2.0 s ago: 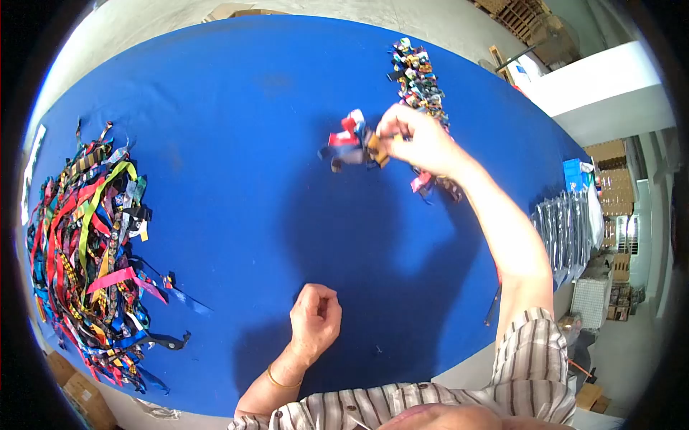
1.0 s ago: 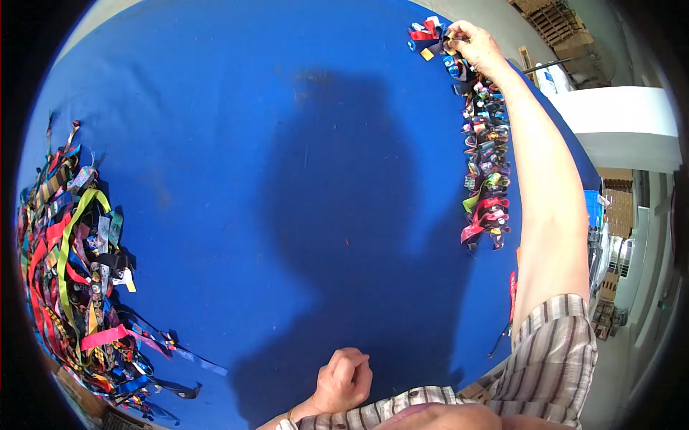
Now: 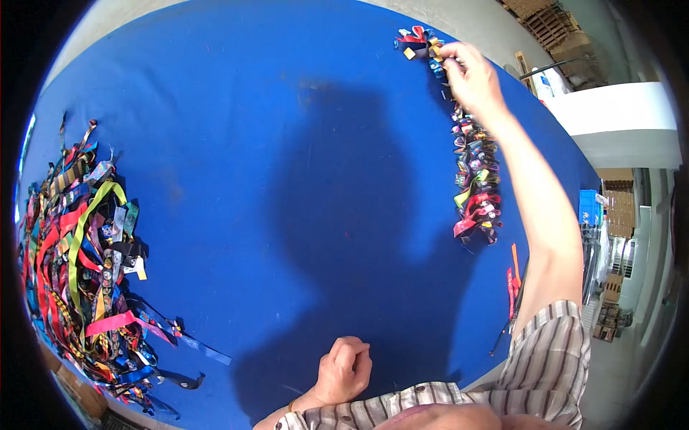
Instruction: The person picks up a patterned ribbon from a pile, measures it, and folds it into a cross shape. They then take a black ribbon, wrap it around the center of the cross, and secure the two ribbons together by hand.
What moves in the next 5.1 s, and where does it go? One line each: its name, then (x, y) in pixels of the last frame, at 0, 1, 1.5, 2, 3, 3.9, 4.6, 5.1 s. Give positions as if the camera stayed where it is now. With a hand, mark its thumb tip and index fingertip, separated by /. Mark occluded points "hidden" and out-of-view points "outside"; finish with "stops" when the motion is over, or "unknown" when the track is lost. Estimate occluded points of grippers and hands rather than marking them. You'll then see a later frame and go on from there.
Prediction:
left hand: (365, 351)/(364, 346) (366, 352)/(366, 352) (366, 347)/(365, 344) (363, 342)/(366, 343) (371, 349)/(370, 342) (370, 348)/(368, 345) outside outside
right hand: (448, 62)/(442, 53) (351, 429)/(345, 417) outside/(349, 423) (353, 429)/(349, 421) (399, 419)/(398, 409) (416, 405)/(412, 395) stops

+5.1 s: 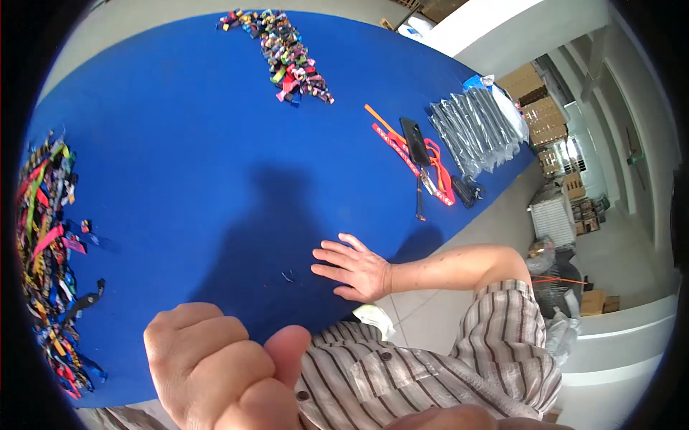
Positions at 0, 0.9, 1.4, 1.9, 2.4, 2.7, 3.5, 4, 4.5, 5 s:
left hand: (272, 326)/(258, 383) (293, 388)/outside outside outside outside outside outside (280, 337)/(236, 331) (290, 214)/(289, 212) (273, 215)/(271, 216)
right hand: (338, 291)/(315, 268) (339, 290)/(314, 269) (339, 292)/(314, 270) (338, 292)/(316, 269) (339, 292)/(316, 269) (338, 291)/(317, 269) (338, 292)/(316, 269) (339, 292)/(318, 269) (342, 295)/(327, 273) (345, 295)/(333, 274)

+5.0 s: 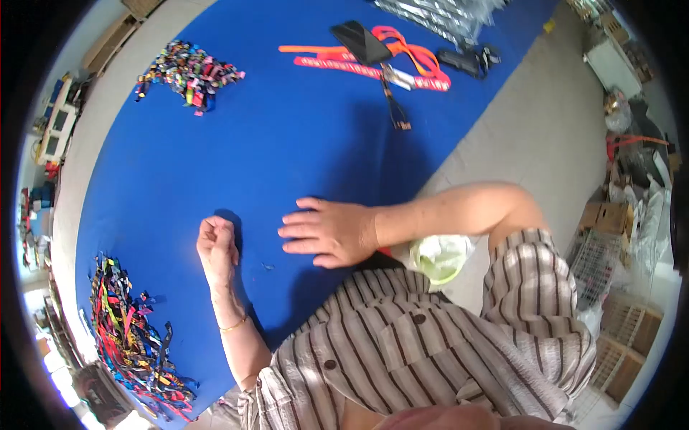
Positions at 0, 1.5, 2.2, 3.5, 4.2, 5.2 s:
left hand: (224, 222)/(225, 223) (235, 222)/(231, 220) (231, 234)/(228, 232) (226, 237)/(220, 237) (181, 243)/(179, 246) (153, 302)/(153, 307)
right hand: (319, 263)/(291, 249) (323, 244)/(292, 235) (317, 253)/(283, 243) (313, 258)/(284, 243) (202, 262)/(202, 264) (191, 253)/(189, 257)

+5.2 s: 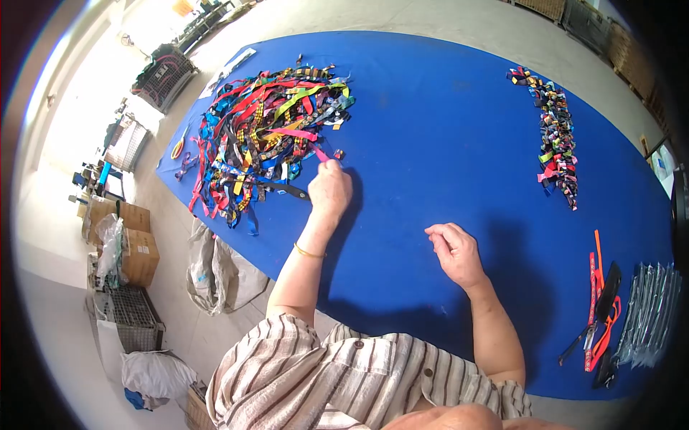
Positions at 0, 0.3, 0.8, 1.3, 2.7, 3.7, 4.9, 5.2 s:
pink patterned ribbon: (321, 155) (347, 207) (460, 232) (476, 229) (479, 235) (467, 228) (480, 234) (481, 233)
left hand: (340, 171)/(332, 171) (423, 244)/(418, 239) (402, 196)/(399, 198) (391, 193)/(380, 194) (391, 189)/(387, 185) (457, 229)/(458, 224) (481, 232)/(487, 232) (481, 230)/(486, 234)
right hand: (436, 235)/(432, 232) (434, 246)/(429, 220) (499, 258)/(494, 266) (549, 258)/(551, 267) (557, 262)/(561, 262) (468, 227)/(471, 228) (484, 237)/(483, 219) (484, 239)/(484, 221)

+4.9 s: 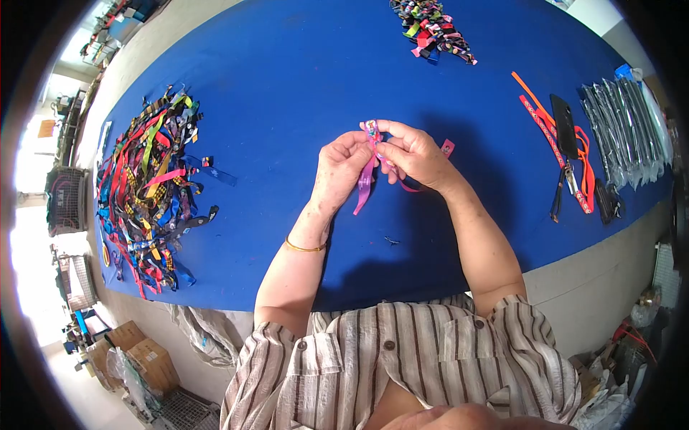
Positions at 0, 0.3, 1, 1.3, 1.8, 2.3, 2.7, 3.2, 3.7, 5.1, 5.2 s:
pink patterned ribbon: (372, 145) (373, 143) (381, 160) (374, 157) (360, 144) (362, 144) (372, 145) (379, 146) (375, 148) (371, 141) (371, 138)
left hand: (370, 142)/(379, 139) (369, 141)/(380, 140) (378, 145)/(381, 152) (367, 138)/(373, 142) (337, 129)/(350, 129) (336, 131)/(345, 133) (346, 136)/(354, 141) (364, 145)/(372, 148) (374, 149)/(380, 151) (352, 130)/(361, 128) (350, 130)/(360, 127)
right hand: (377, 146)/(366, 128) (378, 147)/(368, 129) (379, 136)/(379, 138) (374, 142)/(372, 136) (377, 164)/(371, 137) (386, 139)/(386, 129) (385, 132)/(377, 136) (388, 133)/(389, 135) (383, 137)/(378, 134) (395, 121)/(393, 116) (397, 119)/(396, 115)

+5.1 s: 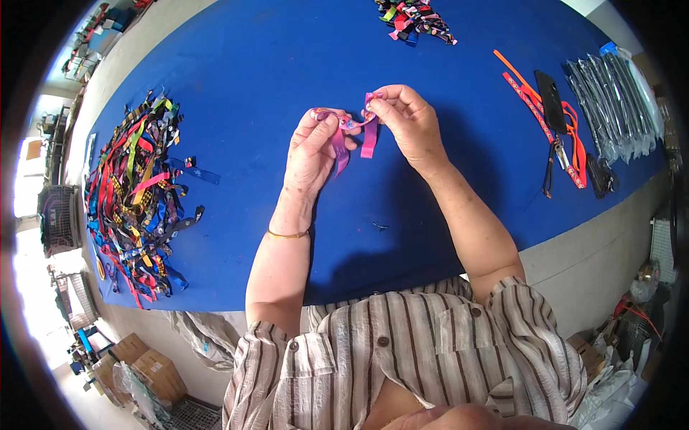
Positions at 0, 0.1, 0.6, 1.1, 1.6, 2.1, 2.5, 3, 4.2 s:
pink patterned ribbon: (351, 125) (350, 121) (347, 124) (343, 122) (350, 132) (351, 133) (351, 133) (351, 130) (368, 139)
left hand: (331, 115)/(340, 112) (328, 115)/(339, 111) (322, 119)/(334, 114) (318, 114)/(330, 109) (329, 117)/(332, 108) (322, 112)/(330, 114) (329, 116)/(333, 111) (338, 117)/(338, 118) (363, 137)/(362, 133)
right hand: (374, 103)/(372, 98) (376, 100)/(375, 96) (384, 97)/(379, 94) (370, 109)/(368, 107) (369, 109)/(367, 107) (365, 110)/(362, 111) (364, 110)/(361, 115) (360, 118)/(354, 115) (366, 116)/(369, 126)

